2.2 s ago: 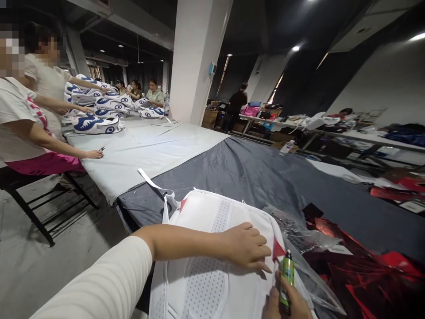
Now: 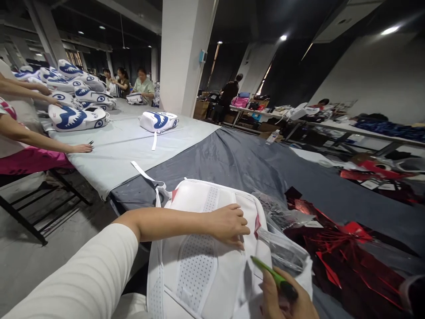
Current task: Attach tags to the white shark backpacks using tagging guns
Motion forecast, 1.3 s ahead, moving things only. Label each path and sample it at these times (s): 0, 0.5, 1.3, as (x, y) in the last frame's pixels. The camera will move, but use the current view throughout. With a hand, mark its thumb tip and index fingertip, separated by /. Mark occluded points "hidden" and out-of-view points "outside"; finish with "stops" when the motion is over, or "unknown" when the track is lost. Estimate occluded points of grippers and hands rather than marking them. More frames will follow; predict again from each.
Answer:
green pen-shaped tool: (272, 276) (268, 282) (263, 289)
left hand: (243, 250)/(241, 234) (239, 254)/(242, 239) (237, 250)/(236, 245)

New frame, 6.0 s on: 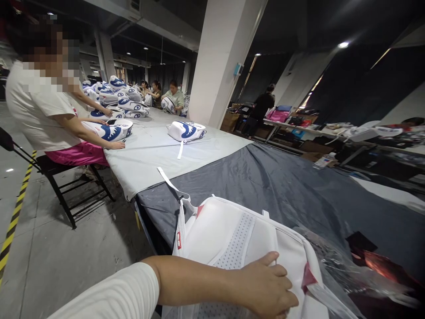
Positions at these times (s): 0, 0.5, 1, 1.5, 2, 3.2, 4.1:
white backpack with red corner patches: (236, 275) (235, 275) (225, 293) (226, 279) (227, 278) stops
green pen-shaped tool: hidden hidden outside outside outside outside (319, 316)
left hand: (287, 316)/(285, 301) (287, 315)/(285, 300) (275, 300)/(278, 286) (274, 304)/(271, 293) (281, 309)/(270, 292) (278, 306)/(269, 292) (278, 305)/(269, 291)

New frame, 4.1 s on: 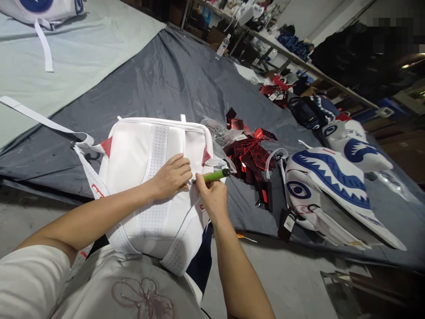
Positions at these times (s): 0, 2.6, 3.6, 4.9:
white backpack with red corner patches: (156, 191) (181, 248) (174, 223) (150, 184)
green pen-shaped tool: (212, 176) (230, 269) (191, 236) hidden
left hand: (192, 185)/(187, 180) (195, 219)/(181, 203) (180, 189)/(214, 160) (183, 163)/(194, 145)
right hand: (198, 172)/(201, 192) (224, 247)/(215, 243) (180, 210)/(178, 204) unknown

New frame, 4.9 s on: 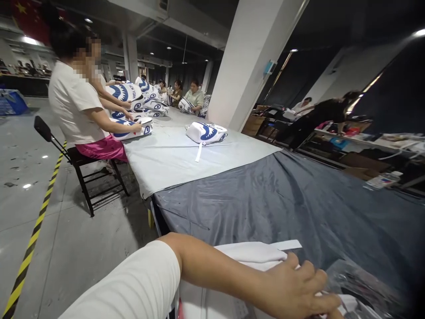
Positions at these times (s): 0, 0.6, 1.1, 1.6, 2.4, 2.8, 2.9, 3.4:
white backpack with red corner patches: (246, 288) (246, 288) outside outside outside outside outside outside
left hand: (313, 306)/(339, 295) outside outside/(361, 318) (302, 314)/(340, 299) (284, 295)/(330, 287) (288, 293)/(331, 286) (289, 293)/(329, 285) (289, 288)/(324, 281)

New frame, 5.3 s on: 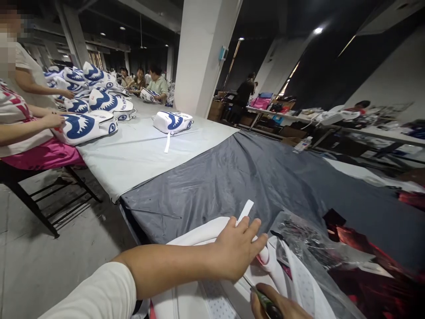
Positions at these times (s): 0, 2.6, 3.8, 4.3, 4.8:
white backpack with red corner patches: (229, 288) outside outside outside outside
green pen-shaped tool: hidden outside outside (209, 276) (207, 273)
left hand: (245, 262)/(265, 234) (204, 275)/(249, 236) (185, 251)/(211, 214) (187, 244)/(210, 211) (187, 241)/(210, 211)

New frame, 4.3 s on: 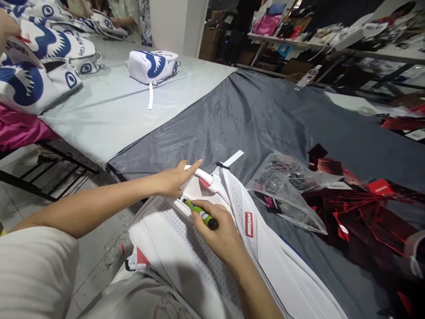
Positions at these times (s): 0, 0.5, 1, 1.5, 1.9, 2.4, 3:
white backpack with red corner patches: (209, 251) (209, 244) (207, 246) stops

